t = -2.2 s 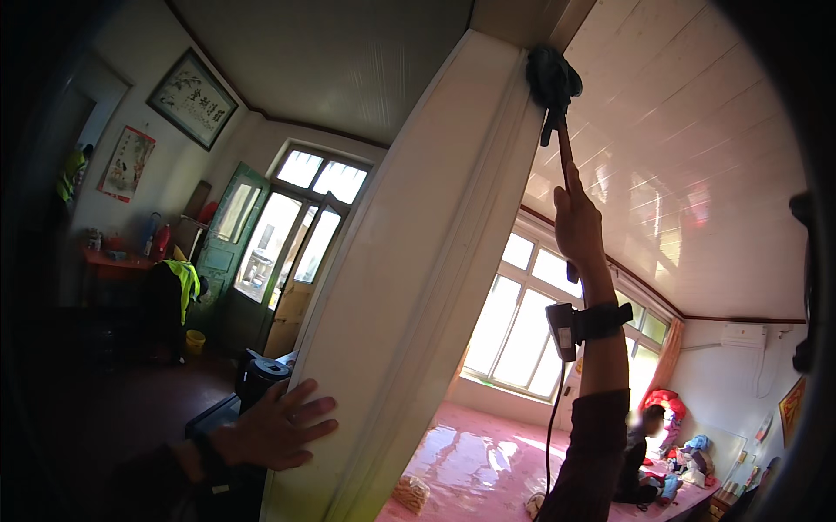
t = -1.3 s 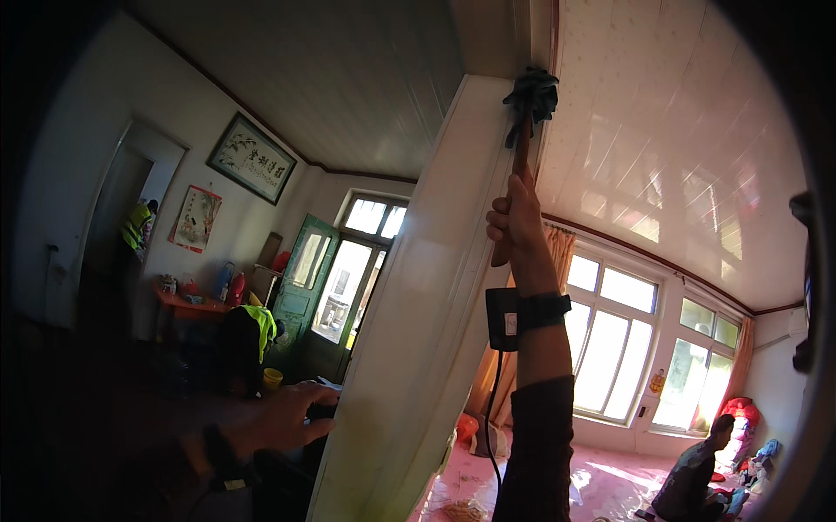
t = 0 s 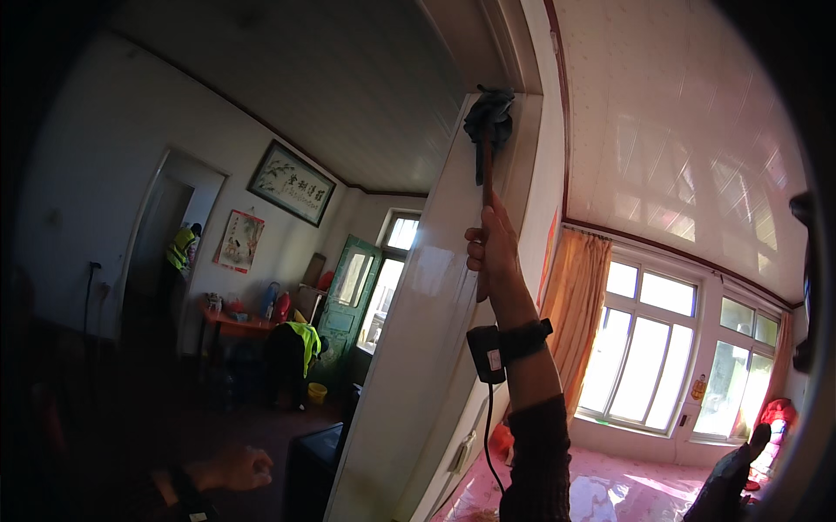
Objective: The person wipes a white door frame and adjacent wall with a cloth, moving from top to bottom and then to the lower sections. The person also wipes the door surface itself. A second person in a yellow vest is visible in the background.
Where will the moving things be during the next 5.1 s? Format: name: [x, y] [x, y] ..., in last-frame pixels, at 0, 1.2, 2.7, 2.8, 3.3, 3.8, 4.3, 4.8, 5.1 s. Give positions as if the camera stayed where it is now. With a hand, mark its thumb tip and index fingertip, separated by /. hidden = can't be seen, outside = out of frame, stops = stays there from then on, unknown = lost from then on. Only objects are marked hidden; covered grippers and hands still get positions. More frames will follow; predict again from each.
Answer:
dark gray-green cleaning cloth: [490, 120] [531, 158] [466, 279] [453, 285] [460, 306] [497, 285] [553, 163] [569, 124] [599, 121]
wooden back scratcher: [487, 193] [531, 242] [417, 391] [411, 397] [403, 405] [455, 391] [520, 239] [543, 174] [569, 175]
left hand: [271, 481]/[268, 466] outside/[272, 517] [383, 513]/[390, 516] [383, 514]/[391, 517] outside outside outside unknown
right hand: [487, 207]/[488, 192] [530, 269]/[534, 247] [391, 467]/[419, 427] [392, 474]/[421, 433] [372, 516]/[396, 470] [432, 477]/[453, 431] [514, 273]/[510, 249] [538, 195]/[538, 174] [559, 206]/[556, 185]

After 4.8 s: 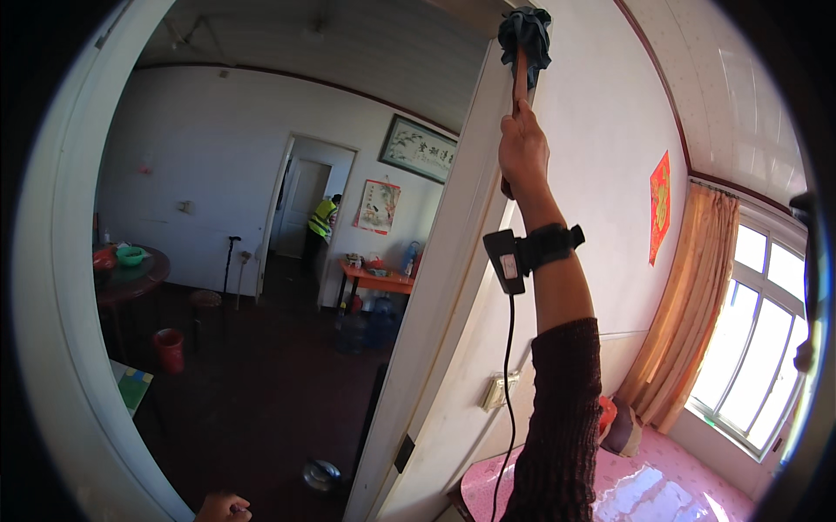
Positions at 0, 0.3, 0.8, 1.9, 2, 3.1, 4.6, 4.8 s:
dark gray-green cleaning cloth: [525, 40] [552, 24] [537, 7] hidden hidden [595, 30] [623, 203] [607, 226]
wooden back scratcher: [520, 97] [545, 90] [530, 66] outside outside [579, 88] [610, 250] [593, 286]
left hand: [248, 514]/[245, 506] [248, 514]/[248, 507] outside outside outside outside outside outside
right hand: [511, 117]/[525, 98] [533, 122]/[544, 104] [517, 99]/[529, 77] [411, 7]/outside outside [565, 118]/[575, 95] [599, 285]/[609, 261] [576, 330]/[593, 306]

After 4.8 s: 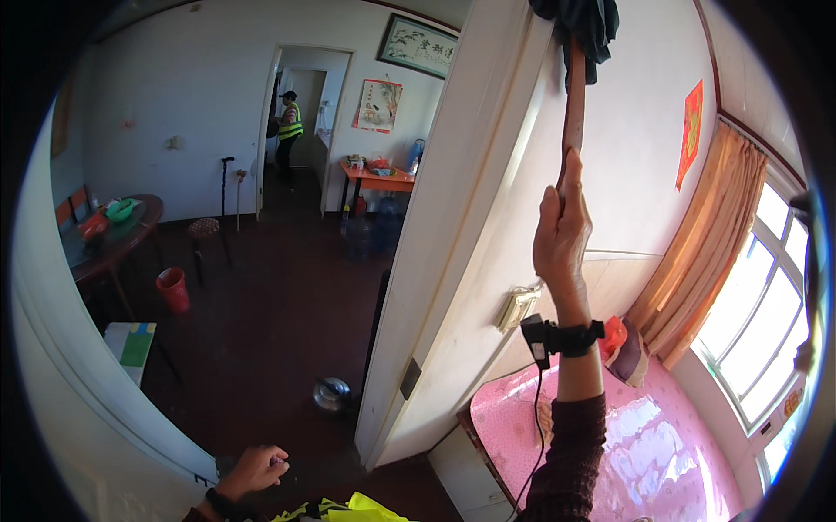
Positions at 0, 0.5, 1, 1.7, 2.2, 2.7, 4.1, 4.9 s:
dark gray-green cleaning cloth: [577, 22] [531, 111] [397, 240] [461, 286] [512, 190] [432, 183] [482, 109] [471, 138]
wooden back scratcher: [573, 117] [515, 233] [427, 333] [463, 382] [498, 305] [407, 316] [388, 200] [384, 225]
left hand: [287, 467]/[285, 459] [290, 461]/[289, 453] [287, 421]/[286, 408] [351, 410]/[350, 388] [344, 413]/[344, 394] [382, 383]/[394, 357] [378, 237]/[379, 197] [367, 262]/[369, 220]
right hand: [552, 191]/[578, 152] [484, 324]/[506, 291] [420, 408]/[430, 382] [448, 445]/[462, 422] [473, 379]/[493, 349] [380, 408]/[406, 372] [435, 345]/[458, 306] [437, 354]/[456, 307]

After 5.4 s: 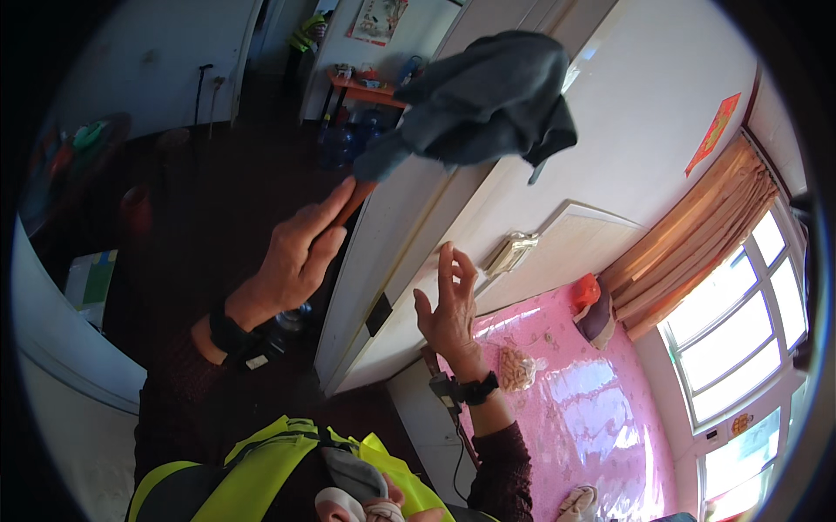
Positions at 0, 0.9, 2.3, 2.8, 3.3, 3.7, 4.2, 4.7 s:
dark gray-green cleaning cloth: [486, 102] [401, 247] [358, 317] [379, 280] [412, 236] [375, 292] [352, 269] [425, 141]
wooden back scratcher: [362, 192] [326, 321] [302, 373] [316, 350] [316, 315] [296, 349] [297, 335] [355, 221]
left hand: [340, 230]/[347, 174] [308, 352]/[321, 322] [288, 394]/[294, 370] [305, 375]/[314, 343] [299, 342]/[302, 309] [281, 374]/[287, 347] [289, 370]/[285, 340] [337, 255]/[341, 220]
right hand: [423, 294]/[452, 243] [413, 305]/[448, 245] [429, 303]/[446, 245] [429, 299]/[448, 245] [470, 279]/[516, 247] [392, 291]/[406, 265] [392, 278]/[391, 253] [427, 227]/[435, 198]

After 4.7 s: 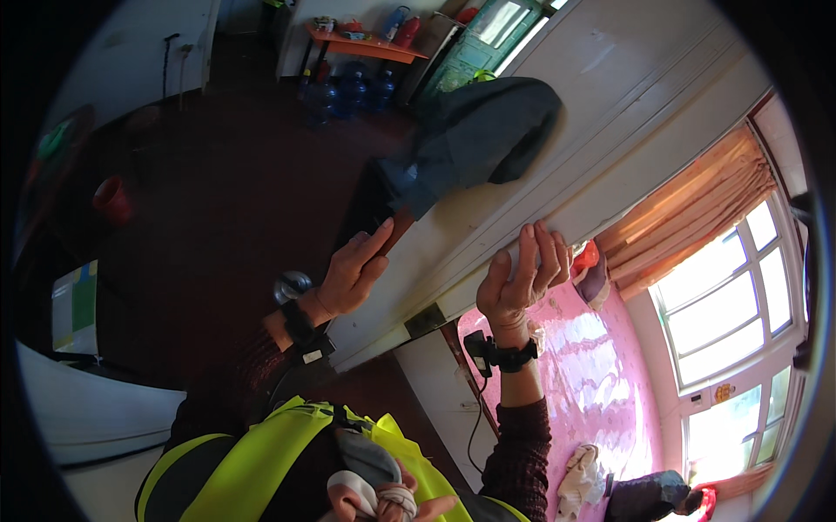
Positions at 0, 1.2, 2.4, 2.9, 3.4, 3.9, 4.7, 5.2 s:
dark gray-green cleaning cloth: [483, 133] [539, 129] [496, 80] [598, 51] [402, 238] [438, 155] [429, 229] [531, 154]
wooden back scratcher: [400, 224] [429, 183] [317, 232] [253, 250] [251, 257] [243, 262] [256, 271] [241, 263]
left hand: [379, 264]/[384, 225] [390, 232]/[403, 182] [285, 286]/[294, 263] [241, 292]/[245, 273] [240, 303]/[243, 284] [234, 310]/[233, 292] [237, 329]/[236, 311] [227, 317]/[228, 301]
right hand: [505, 251]/[523, 226] [504, 253]/[518, 225] [550, 103]/[555, 55] [648, 55]/[631, 22] [415, 249]/[412, 236] [461, 183]/[463, 152] [448, 242]/[448, 232] [554, 186]/[557, 157]

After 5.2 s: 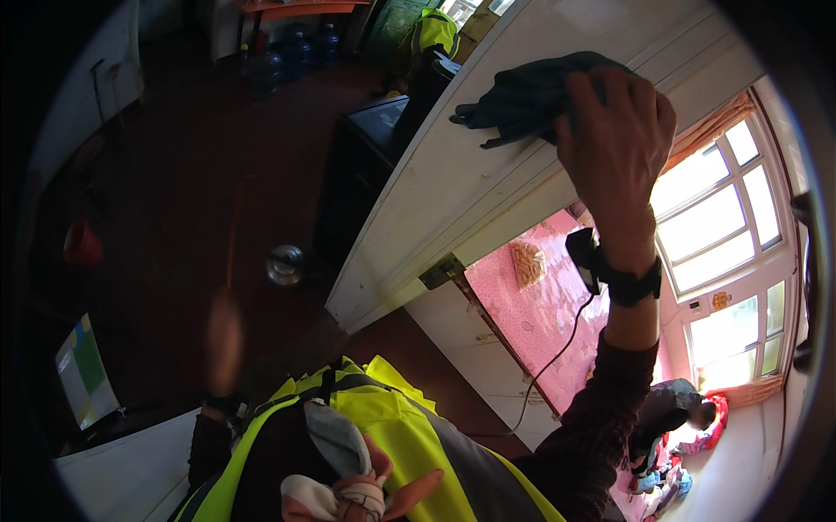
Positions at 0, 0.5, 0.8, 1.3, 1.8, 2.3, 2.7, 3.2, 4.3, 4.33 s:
dark gray-green cleaning cloth: [538, 98] [526, 172] [523, 164] [586, 126] [592, 188] hidden [616, 118] [454, 266] [440, 329] [442, 329]
wooden back scratcher: [231, 261] [265, 249] [287, 247] [295, 231] [311, 241] [284, 257] [294, 304] [287, 355] [312, 356] [308, 355]
left hand: [234, 320]/[230, 304] [250, 305]/[251, 289] [270, 312]/[263, 286] [283, 323]/[275, 293] [308, 328]/[292, 299] [310, 374]/[284, 354] [312, 393]/[291, 368] [312, 434]/[290, 411] [340, 425]/[314, 406] [338, 425]/[312, 407]
right hand: [565, 129]/[568, 101] [545, 190]/[547, 177] [562, 185]/[572, 175] [600, 146]/[616, 131] [601, 169]/[624, 175] unknown

